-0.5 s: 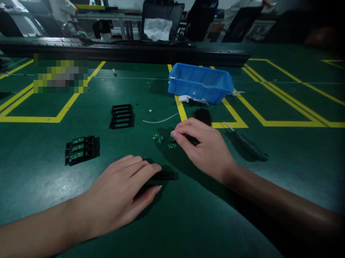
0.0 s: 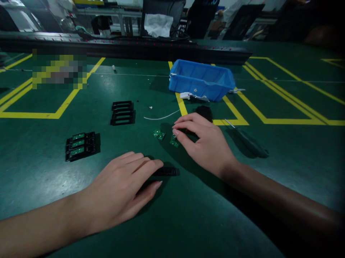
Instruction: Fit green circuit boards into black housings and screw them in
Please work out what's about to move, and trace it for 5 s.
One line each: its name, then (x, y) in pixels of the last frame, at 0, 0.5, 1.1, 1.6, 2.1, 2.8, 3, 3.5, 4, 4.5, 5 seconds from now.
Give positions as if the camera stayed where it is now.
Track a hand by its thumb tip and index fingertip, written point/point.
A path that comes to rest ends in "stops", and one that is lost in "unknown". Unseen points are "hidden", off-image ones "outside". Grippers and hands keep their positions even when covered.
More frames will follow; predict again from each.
left hand: (156, 184)/(164, 169) (158, 183)/(165, 169) (157, 184)/(164, 170) (157, 184)/(164, 168) (157, 185)/(163, 172) (158, 183)/(163, 171) (157, 183)/(164, 170) (158, 184)/(161, 167) (156, 179)/(154, 145) stops
right hand: (177, 131)/(172, 131) (163, 141)/(163, 136) (173, 131)/(170, 135) (165, 142)/(156, 130) (164, 145)/(158, 132) (165, 146)/(156, 136) (165, 145)/(155, 137) (165, 145)/(157, 138) (165, 146)/(155, 139) (165, 145)/(157, 132) (165, 145)/(157, 134)

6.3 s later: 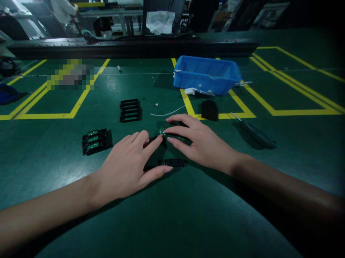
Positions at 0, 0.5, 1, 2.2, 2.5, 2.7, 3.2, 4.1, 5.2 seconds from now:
black plastic housing: (171, 163) (171, 163) (171, 163) (171, 163) (171, 163) (171, 163) (171, 163) (169, 169) (161, 172)
small green circuit board: (162, 133) (163, 133) (162, 132) (164, 133) (164, 134) (163, 135) (162, 144) (180, 133) (181, 156)
left hand: (168, 168)/(163, 139) (167, 166)/(163, 141) (168, 165)/(163, 139) (162, 158)/(160, 140) (159, 156)/(161, 135) (158, 153)/(163, 139) (157, 151)/(159, 145) (178, 189)/(173, 158) (159, 179)/(165, 168)
right hand: (173, 140)/(164, 133) (172, 140)/(164, 133) (170, 137)/(165, 136) (170, 129)/(167, 134) (169, 132)/(168, 139) (168, 138)/(167, 144) (167, 145)/(167, 148) (181, 129)/(181, 127) (182, 159)/(181, 142)

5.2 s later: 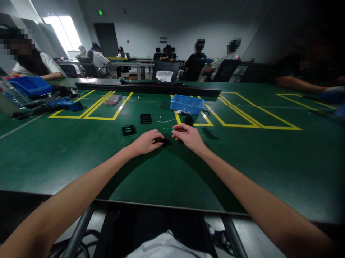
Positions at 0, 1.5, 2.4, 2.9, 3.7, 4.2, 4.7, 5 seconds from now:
small green circuit board: (172, 133) (167, 138) stops
right hand: (172, 132)/(173, 129) (168, 138)/(168, 138) (169, 138)/(168, 138) (169, 139)/(168, 138) (170, 136)/(171, 137) (170, 136)/(170, 135) (169, 137)/(171, 137) (169, 138)/(171, 138)

